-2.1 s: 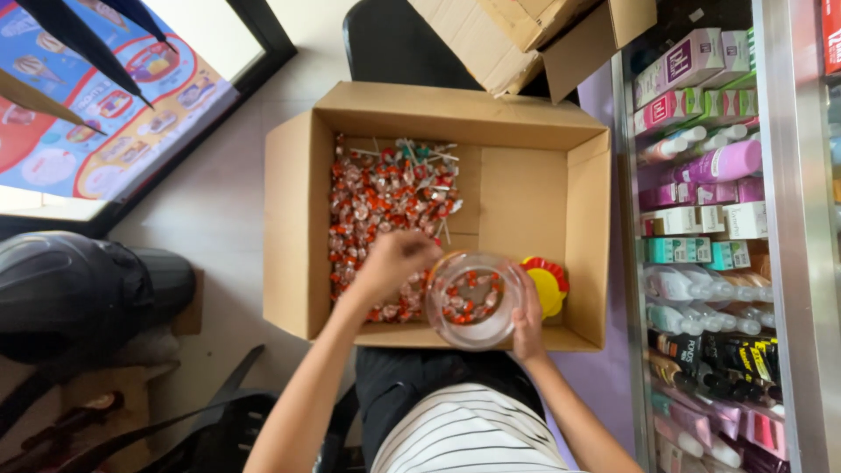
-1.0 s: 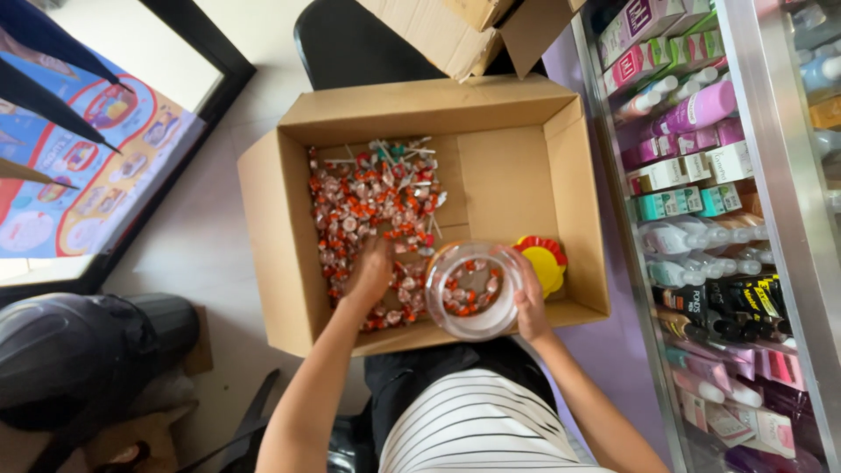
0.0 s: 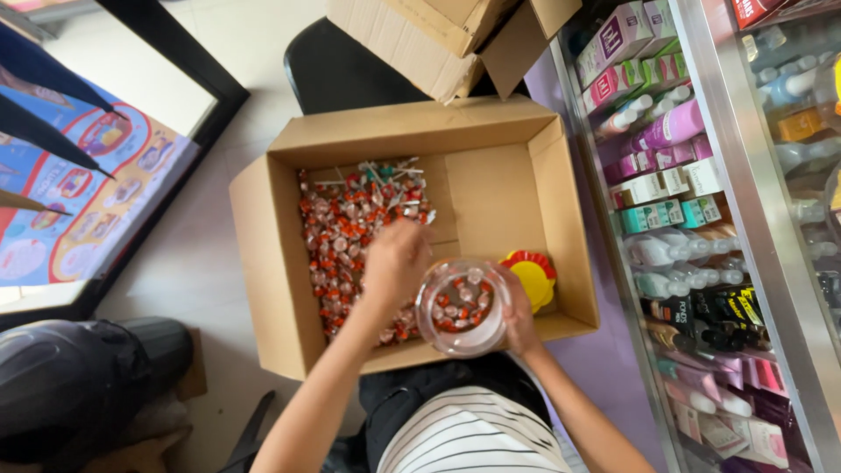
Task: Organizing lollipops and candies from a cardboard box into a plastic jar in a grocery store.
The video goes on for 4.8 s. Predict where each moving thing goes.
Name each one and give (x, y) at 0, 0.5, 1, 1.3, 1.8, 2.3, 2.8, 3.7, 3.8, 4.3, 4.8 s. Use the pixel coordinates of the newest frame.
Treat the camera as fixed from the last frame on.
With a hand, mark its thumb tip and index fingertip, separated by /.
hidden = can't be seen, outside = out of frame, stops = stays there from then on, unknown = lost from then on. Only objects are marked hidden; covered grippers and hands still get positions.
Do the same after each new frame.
left hand: (426, 246)/(429, 237) (387, 270)/(390, 242) (395, 275)/(380, 258) (376, 262)/(378, 253) (474, 301)/(471, 289) (481, 297)/(482, 288) (387, 262)/(396, 233) (386, 248)/(374, 232) (390, 237)/(386, 232) (472, 311)/(481, 301) (460, 281)/(460, 274)

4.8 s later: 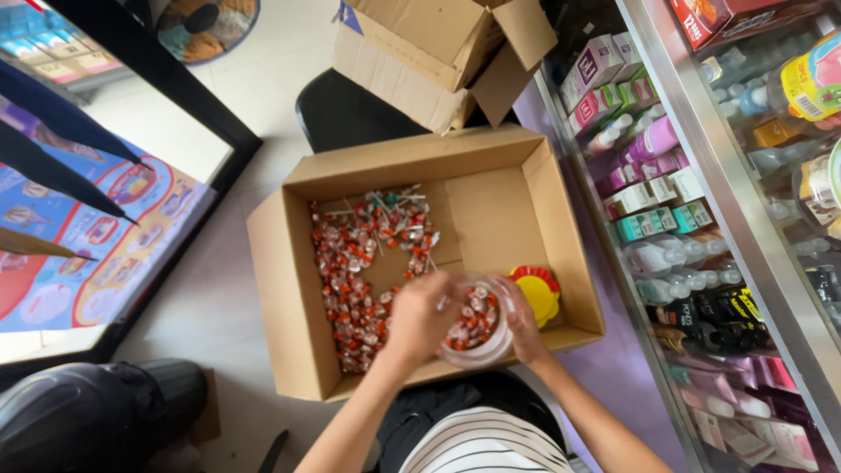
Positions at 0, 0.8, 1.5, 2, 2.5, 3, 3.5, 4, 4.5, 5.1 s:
left hand: (460, 294)/(460, 287) (391, 332)/(381, 304) (386, 312)/(379, 307) (384, 296)/(371, 288) (489, 325)/(469, 322) (462, 320)/(464, 323) (400, 270)/(398, 261) (374, 323)/(381, 314) (357, 306)/(356, 297) (489, 334)/(474, 338)

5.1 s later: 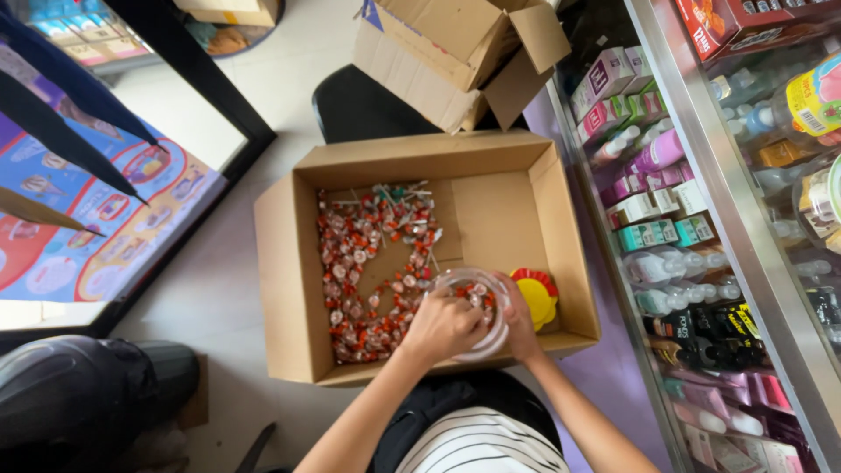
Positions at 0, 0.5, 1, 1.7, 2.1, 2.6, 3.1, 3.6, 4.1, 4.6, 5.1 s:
handful of red wrapped candies: hidden hidden hidden hidden (350, 250) (457, 300) (470, 283) hidden hidden hidden hidden
left hand: (484, 322)/(469, 326) (381, 232)/(384, 211) (348, 225)/(338, 212) (356, 257)/(353, 254) (342, 266)/(339, 270) (450, 313)/(444, 316) (455, 291)/(458, 291) (461, 319)/(455, 324) (488, 316)/(503, 301) (375, 300)/(359, 261) (381, 291)/(362, 273)
right hand: (508, 309)/(497, 274) (510, 310)/(498, 275) (509, 300)/(494, 266) (504, 299)/(491, 268) (505, 300)/(492, 270) (505, 301)/(493, 271) (505, 300)/(494, 272) (509, 302)/(493, 270) (508, 298)/(493, 268) (500, 289)/(490, 268) (497, 286)/(486, 265)

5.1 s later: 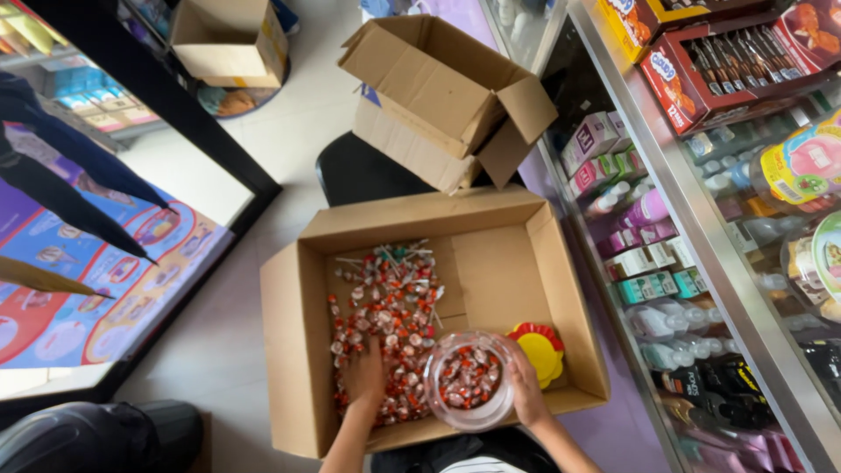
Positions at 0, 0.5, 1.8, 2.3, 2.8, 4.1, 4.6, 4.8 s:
left hand: (392, 362)/(373, 343) (391, 360)/(369, 357) (394, 324)/(372, 294) (381, 353)/(358, 328) (359, 350)/(359, 348) (360, 349)/(354, 347) (486, 383)/(489, 378) (490, 392)/(499, 372)

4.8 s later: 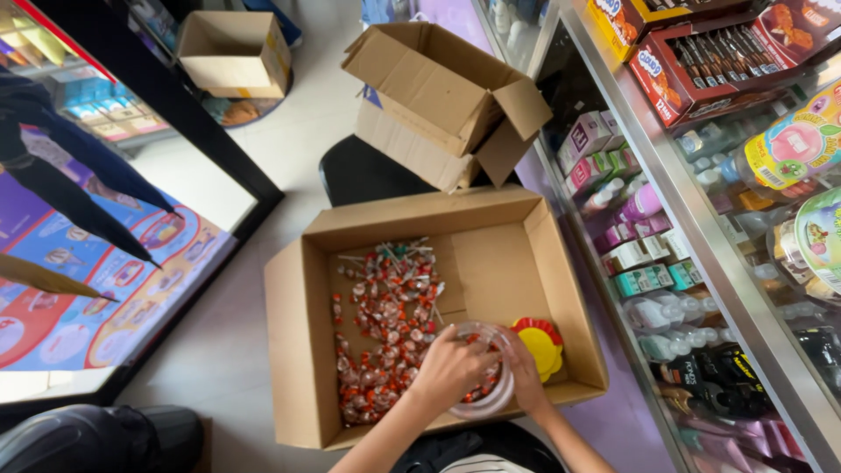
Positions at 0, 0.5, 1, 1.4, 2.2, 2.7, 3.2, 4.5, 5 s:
left hand: (486, 378)/(495, 358) (375, 331)/(366, 325) (382, 377)/(368, 366) (377, 365)/(368, 373) (379, 387)/(375, 382) (388, 409)/(384, 375) (381, 403)/(365, 356) (407, 343)/(396, 331) (393, 368)/(395, 356)

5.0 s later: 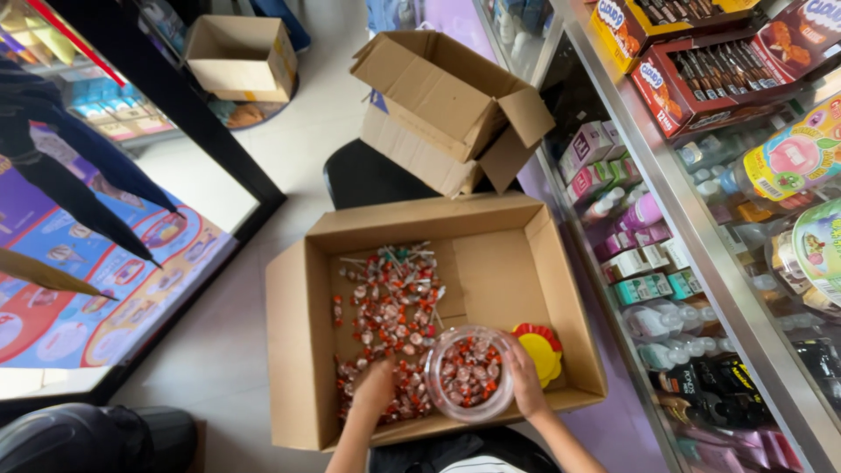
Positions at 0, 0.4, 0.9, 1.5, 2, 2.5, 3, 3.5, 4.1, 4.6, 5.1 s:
left hand: (392, 374)/(394, 361) (372, 369)/(385, 355) (479, 379)/(472, 365) (398, 353)/(390, 327) (375, 380)/(375, 362) (374, 370)/(369, 367) (458, 360)/(468, 348) (414, 319)/(408, 308) (395, 385)/(391, 367) (398, 375)/(387, 377) (400, 372)/(381, 363)

